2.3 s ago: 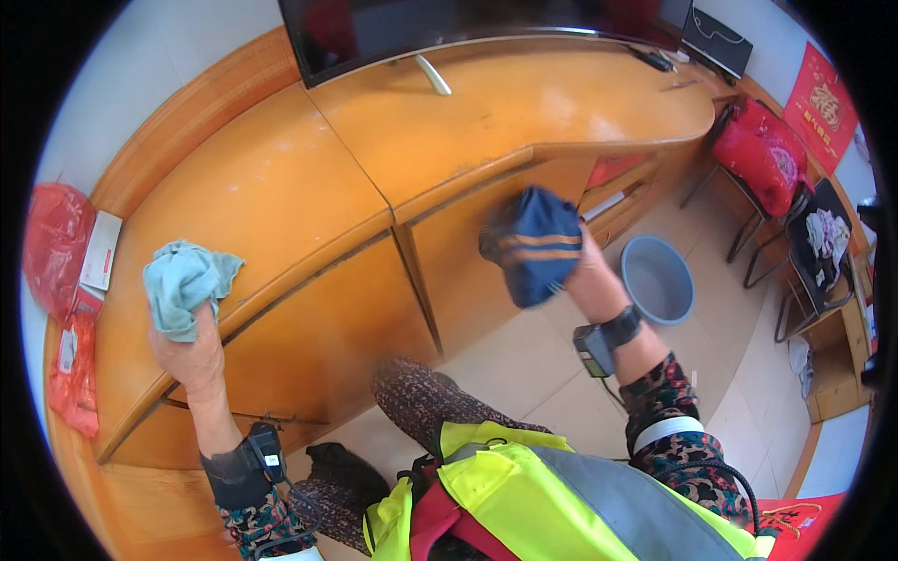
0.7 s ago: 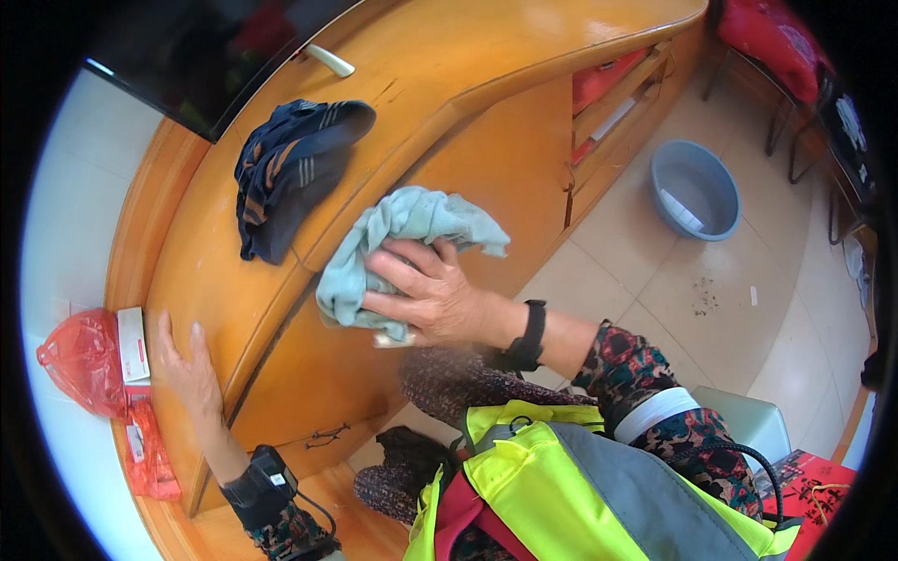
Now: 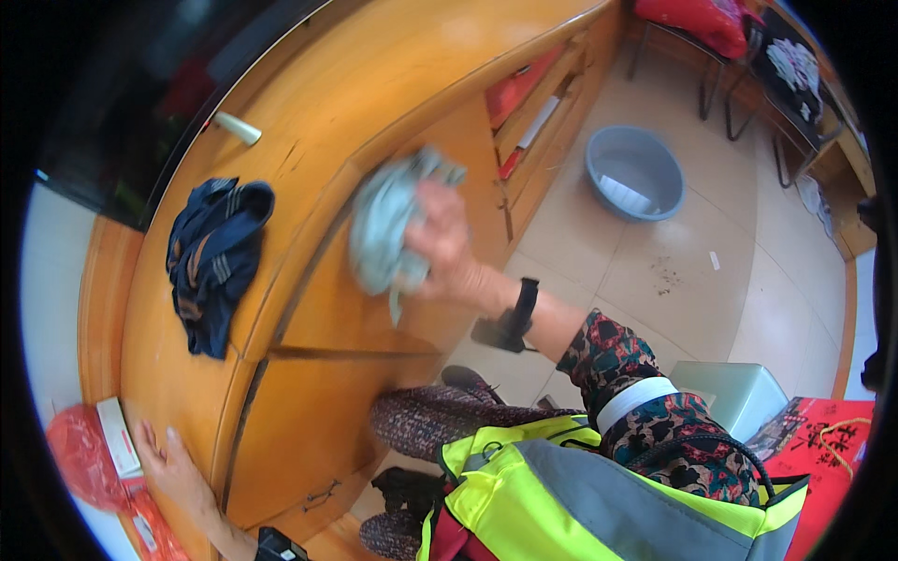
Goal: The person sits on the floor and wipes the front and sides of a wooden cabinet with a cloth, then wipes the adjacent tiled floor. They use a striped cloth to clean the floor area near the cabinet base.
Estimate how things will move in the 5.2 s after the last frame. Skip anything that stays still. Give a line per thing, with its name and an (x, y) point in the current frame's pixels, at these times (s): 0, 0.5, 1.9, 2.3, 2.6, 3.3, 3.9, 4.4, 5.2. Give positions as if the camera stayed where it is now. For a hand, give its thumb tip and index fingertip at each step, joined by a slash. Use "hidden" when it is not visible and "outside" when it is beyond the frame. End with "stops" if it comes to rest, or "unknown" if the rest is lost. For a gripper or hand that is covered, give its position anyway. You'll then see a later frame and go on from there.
light green cloth: (393, 224) (473, 242) (501, 212) (514, 249) (486, 217) (477, 240) (513, 191) (515, 197) (480, 275)
left hand: (165, 432)/(140, 419) (160, 435)/(135, 421) (154, 438)/(137, 425) (158, 438)/(142, 425) (151, 444)/(137, 430) (152, 441)/(145, 431) (151, 451)/(148, 441) (140, 462)/(137, 449) (140, 454)/(139, 451)
right hand: (387, 266)/(390, 226) (466, 232)/(480, 216) (493, 203)/(500, 198) (521, 213)/(509, 213) (475, 216)/(488, 202) (475, 239)/(488, 227) (502, 183)/(508, 170) (503, 201)/(517, 193) (488, 252)/(500, 243)

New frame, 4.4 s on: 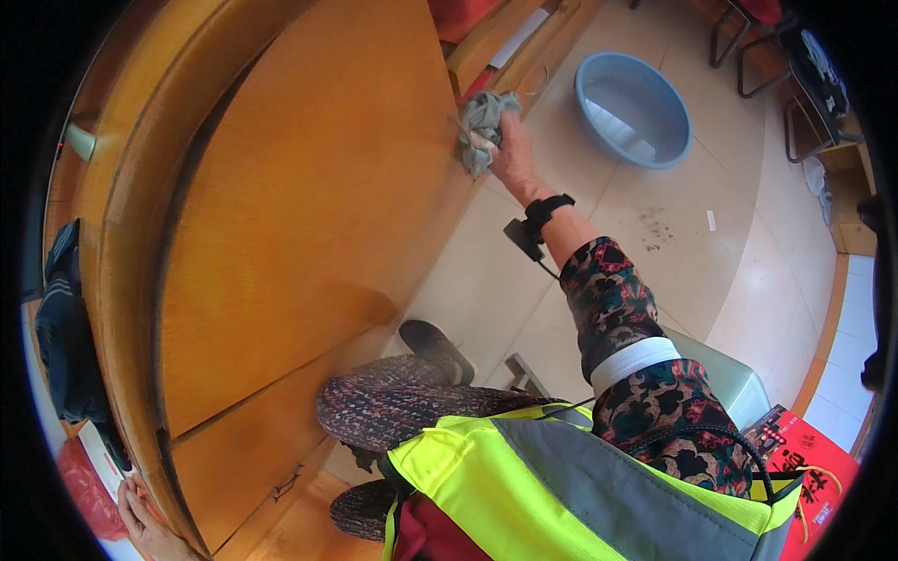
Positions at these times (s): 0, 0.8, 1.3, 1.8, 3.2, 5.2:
light green cloth: (483, 126) (439, 219) (434, 266) (480, 205) (295, 254) (406, 294)
left hand: (127, 495)/(121, 481) (123, 503)/(122, 496) (125, 518)/(121, 511) (112, 484)/(104, 470) (133, 382)/(127, 372) unknown
right hand: (467, 132)/(486, 120) (449, 192)/(464, 179) (439, 245)/(444, 249) (492, 181)/(487, 184) (290, 281)/(283, 231) (408, 289)/(414, 276)

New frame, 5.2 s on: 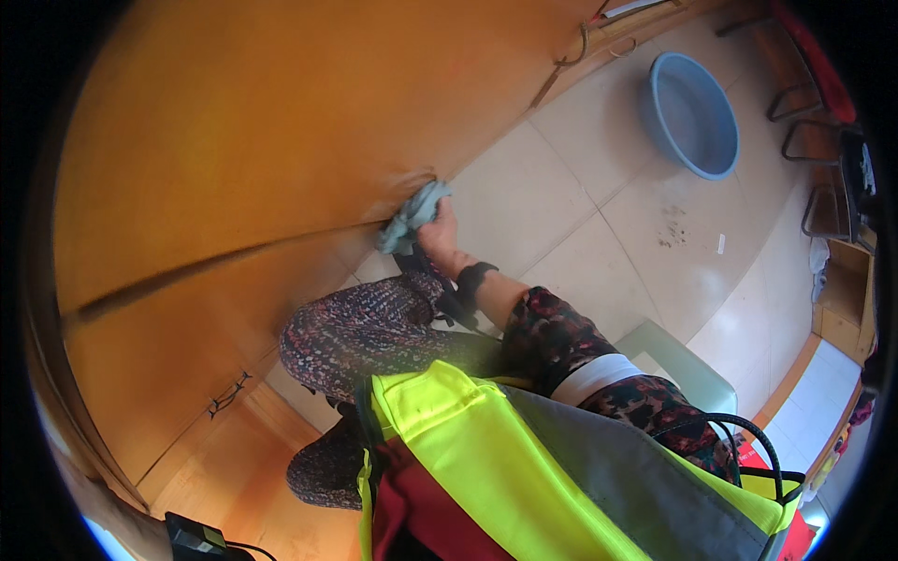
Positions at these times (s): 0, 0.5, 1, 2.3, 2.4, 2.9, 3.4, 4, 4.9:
light green cloth: (413, 216) (534, 115) (426, 196) (440, 173) (472, 155) (465, 170) (407, 205) (331, 187) (189, 332)
right hand: (417, 211)/(426, 197) (543, 104)/(541, 101) (432, 180)/(426, 178) (464, 143)/(465, 140) (495, 126)/(497, 126) (462, 163)/(455, 159) (404, 191)/(394, 192) (335, 177)/(324, 174) (161, 265)/(125, 289)

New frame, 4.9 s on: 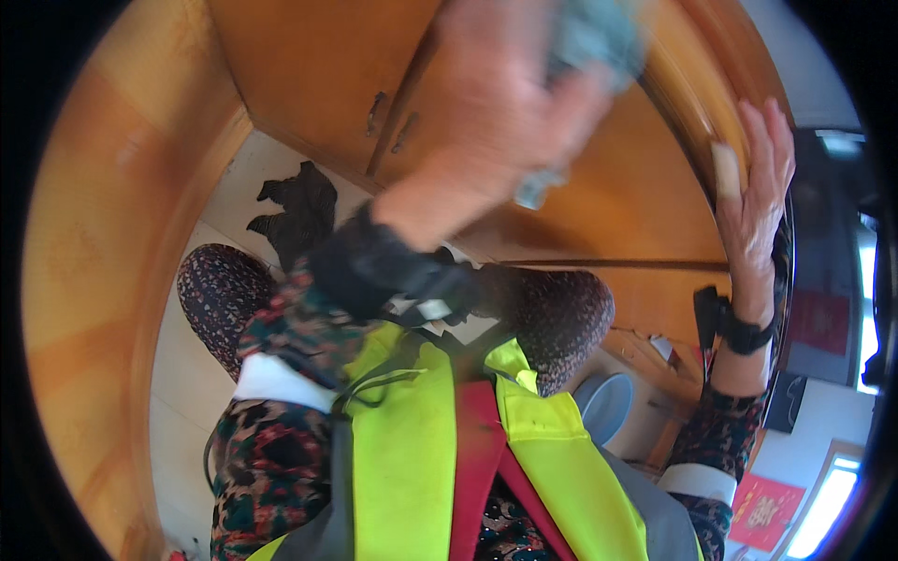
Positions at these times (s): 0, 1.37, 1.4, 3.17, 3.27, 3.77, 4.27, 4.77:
light green cloth: (589, 63) (525, 276) (517, 272) (460, 244) (470, 245) (443, 195) outside outside
left hand: (583, 94)/(564, 38) (500, 270)/(496, 261) (493, 274)/(490, 266) (437, 234)/(441, 238) (440, 226)/(447, 224) (416, 178)/(428, 163) outside outside
right hand: (718, 138)/(739, 100) (740, 183)/(770, 143) (747, 185)/(779, 151) (717, 178)/(741, 146) (707, 171)/(733, 138) (683, 177)/(717, 140) (665, 195)/(702, 163) (715, 261)/(764, 231)

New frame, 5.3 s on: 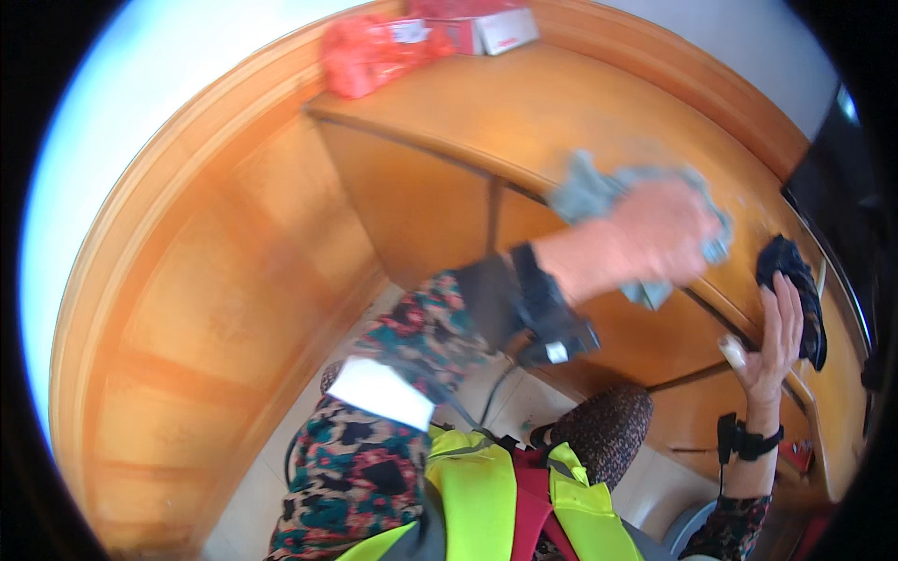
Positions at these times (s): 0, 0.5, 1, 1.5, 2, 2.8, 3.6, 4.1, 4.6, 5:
light green cloth: (638, 224) (593, 143) (611, 103) hidden hidden hidden hidden hidden hidden hidden
black cloth with thin white stripes: (420, 355) (420, 355) (420, 355) (450, 340) (456, 337) (431, 349) (442, 354) stops
left hand: (681, 245)/(679, 220) (582, 130)/(574, 97) (405, 251)/(402, 253) (431, 322)/(428, 325) (429, 300)/(421, 312) (384, 263)/(386, 266) (397, 277)/(392, 273) (387, 272)/(391, 269) (386, 280)/(387, 278) (389, 269)/(388, 269)
right hand: (725, 331)/(766, 286) (752, 317)/(782, 271) (757, 313)/(788, 263) (462, 325)/(447, 304) (481, 337)/(473, 316) (502, 417)/(500, 387) (524, 387)/(511, 358) (527, 394)/(511, 364) (533, 397)/(513, 365) (550, 403)/(543, 377)

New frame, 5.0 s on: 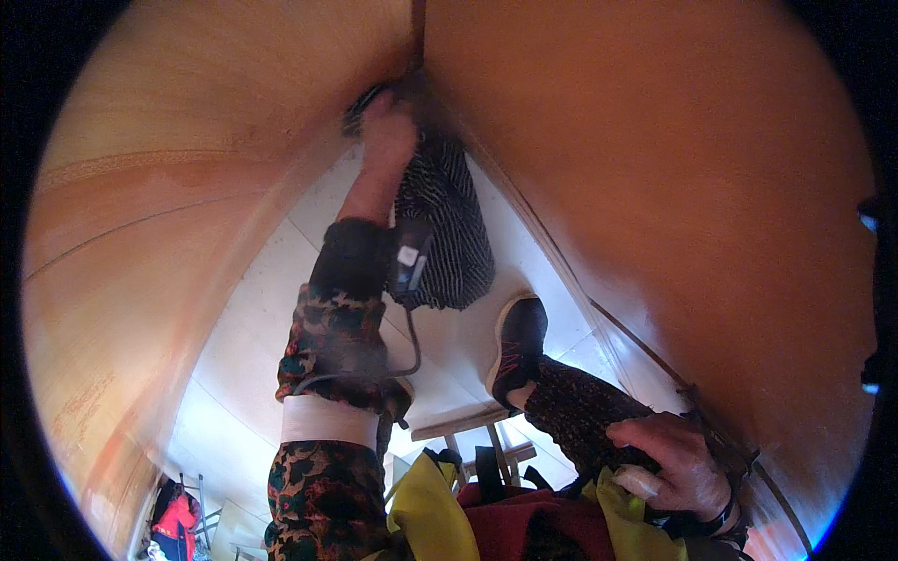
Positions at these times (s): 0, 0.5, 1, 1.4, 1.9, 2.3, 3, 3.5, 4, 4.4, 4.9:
black cloth with thin white stripes: (443, 217) (447, 218) (447, 215) (436, 212) (437, 213) (442, 210) (447, 203) (458, 207) (451, 202) (429, 225) (459, 207)
left hand: (400, 103)/(398, 98) (397, 108)/(399, 107) (405, 111)/(409, 107) (422, 102)/(418, 89) (427, 98)/(422, 80) (411, 145)/(411, 136) (406, 74)/(423, 67) (426, 110)/(425, 108) (416, 76)/(416, 71) (489, 151)/(483, 162) (449, 113)/(452, 110)

